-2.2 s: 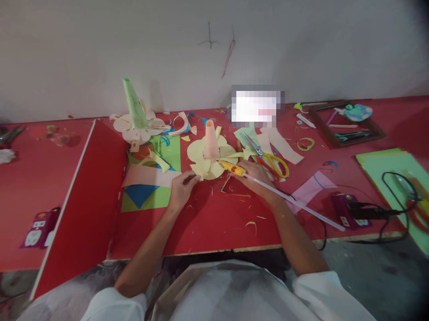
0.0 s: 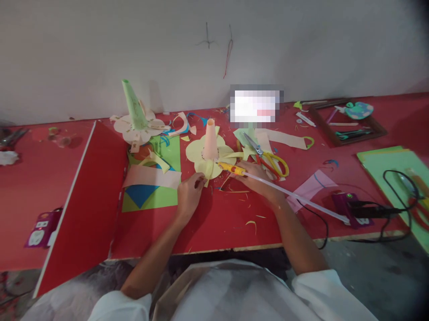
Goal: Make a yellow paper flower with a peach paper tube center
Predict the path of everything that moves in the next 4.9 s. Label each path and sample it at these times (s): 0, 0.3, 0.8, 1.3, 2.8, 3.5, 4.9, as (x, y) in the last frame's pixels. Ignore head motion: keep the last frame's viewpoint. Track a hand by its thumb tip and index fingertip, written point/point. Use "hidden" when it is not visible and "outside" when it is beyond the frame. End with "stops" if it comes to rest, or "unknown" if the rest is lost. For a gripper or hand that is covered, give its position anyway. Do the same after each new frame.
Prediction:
yellow hot glue gun: (233, 169) (235, 168) (224, 173) (225, 172) (272, 147) (216, 166) hidden
yellow paper strip: (208, 175) (206, 174) (234, 146) stops
yellow paper strip: hidden hidden hidden hidden hidden (169, 138) (197, 162)
left hand: (204, 180)/(205, 179) (203, 179)/(205, 180) (188, 180)/(190, 184) (173, 162)/(167, 153) (225, 175)/(225, 168) (176, 141)/(175, 147) (200, 157)/(205, 156)
right hand: (230, 172)/(233, 171) (231, 170)/(234, 170) (224, 175)/(227, 173) (224, 175)/(228, 174) (263, 150)/(256, 153) (215, 169)/(221, 169) unknown

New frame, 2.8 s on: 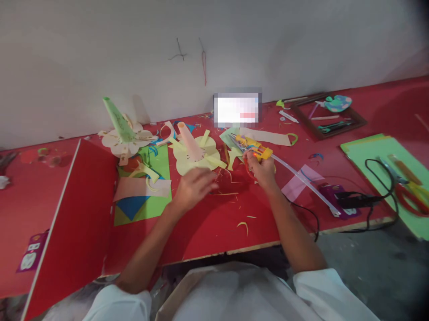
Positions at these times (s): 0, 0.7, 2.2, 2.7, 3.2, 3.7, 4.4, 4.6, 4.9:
yellow hot glue gun: (255, 148) (203, 171) hidden (217, 171) (221, 170) (224, 168) (219, 170) stops
yellow paper strip: hidden (153, 149) (181, 170) (183, 183) (194, 179) (202, 175) (202, 177) (201, 171) (205, 175)
left hand: (212, 180)/(211, 173) (160, 152)/(161, 157) (183, 165)/(188, 164) (187, 176)/(189, 176) (197, 180)/(198, 184) (202, 185)/(204, 188) (201, 182)/(202, 187) (200, 178)/(199, 175) (200, 180)/(202, 172)
right hand: (246, 152)/(242, 155) (204, 174)/(210, 174) unknown

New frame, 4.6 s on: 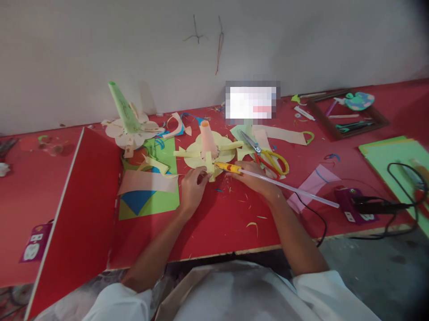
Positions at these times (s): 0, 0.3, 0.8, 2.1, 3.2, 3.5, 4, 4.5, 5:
yellow hot glue gun: (229, 168) (232, 167) (232, 166) (298, 156) (304, 158) stops
yellow paper strip: (210, 167) (214, 172) (212, 173) hidden (213, 176) stops
yellow pen: hidden hidden hidden hidden hidden (242, 143) (233, 158) (229, 160) (229, 164)
left hand: (208, 174)/(208, 171) (208, 176)/(210, 168) (212, 177)/(211, 168) (215, 178)/(214, 174) (204, 131)/(200, 126) (208, 128)/(197, 129) (220, 133)/(207, 139) stops
right hand: (229, 173)/(235, 174) (230, 173)/(235, 172) (229, 171)/(233, 170) (293, 165)/(296, 157) (231, 148)/(233, 145) (238, 141)/(238, 144) (221, 158)/(221, 160) (218, 163)/(216, 164) (218, 166)/(218, 169)

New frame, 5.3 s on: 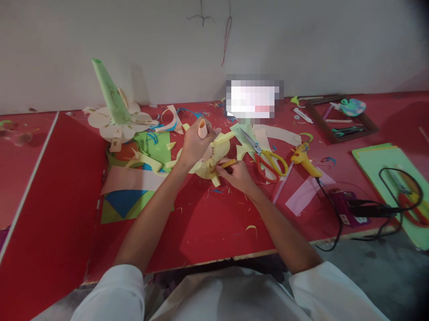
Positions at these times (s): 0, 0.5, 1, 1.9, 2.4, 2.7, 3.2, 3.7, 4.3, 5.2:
yellow pen: (228, 164) (248, 168) (234, 167) (233, 168) (232, 170) (231, 169) (231, 170) (231, 170) (233, 169) (269, 156)
left hand: (221, 129)/(208, 134) (197, 144)/(195, 136) (208, 183)/(210, 177) (206, 184)/(211, 177) (207, 185)/(210, 178) (208, 186)/(211, 179) (208, 186)/(211, 180) (208, 186)/(211, 179) (207, 186)/(211, 179) (223, 120)/(203, 125)
right hand: (216, 167)/(216, 169) (233, 164)/(230, 167) (223, 169)/(221, 172) (222, 172)/(222, 175) (222, 172)/(222, 175) (222, 172)/(220, 175) (221, 173)/(219, 176) (222, 173)/(222, 177) (223, 171)/(223, 176) (264, 151)/(259, 155)

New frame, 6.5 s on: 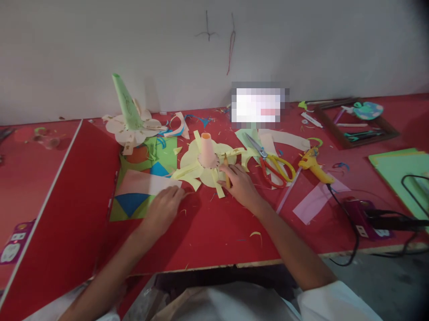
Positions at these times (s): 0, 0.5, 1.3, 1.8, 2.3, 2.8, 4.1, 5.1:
yellow pen: (227, 174) (230, 175) (231, 172) (233, 172) (234, 176) (234, 176) (235, 181) (255, 170)
left hand: (176, 197)/(181, 200) (186, 202)/(194, 189) (211, 192)/(209, 184) (211, 193)/(210, 185) (211, 198)/(214, 189) (212, 198)/(214, 190) (212, 205)/(217, 197) (219, 162)/(229, 143)
right hand: (219, 181)/(215, 172) (226, 174)/(218, 169) (220, 172)/(219, 174) (222, 173)/(220, 175) (222, 177)/(221, 179) (222, 177)/(221, 179) (224, 184)/(223, 187) (246, 165)/(243, 170)

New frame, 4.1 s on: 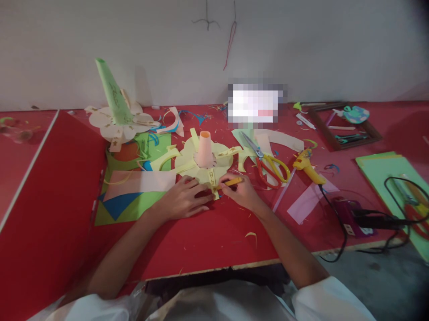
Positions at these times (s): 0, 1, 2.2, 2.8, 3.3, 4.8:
yellow pen: (232, 182) (253, 171) (221, 182) (222, 183) (223, 185) (225, 192)
left hand: (208, 207)/(213, 198) (217, 162)/(226, 143) (193, 192)/(202, 191) (192, 194)/(201, 192) (193, 196)/(202, 194) (197, 201)/(202, 198)
right hand: (221, 185)/(219, 188) (243, 166)/(240, 171) (211, 182)/(210, 183) (212, 184)/(210, 185) (212, 188)/(211, 190) (215, 196)/(212, 197)

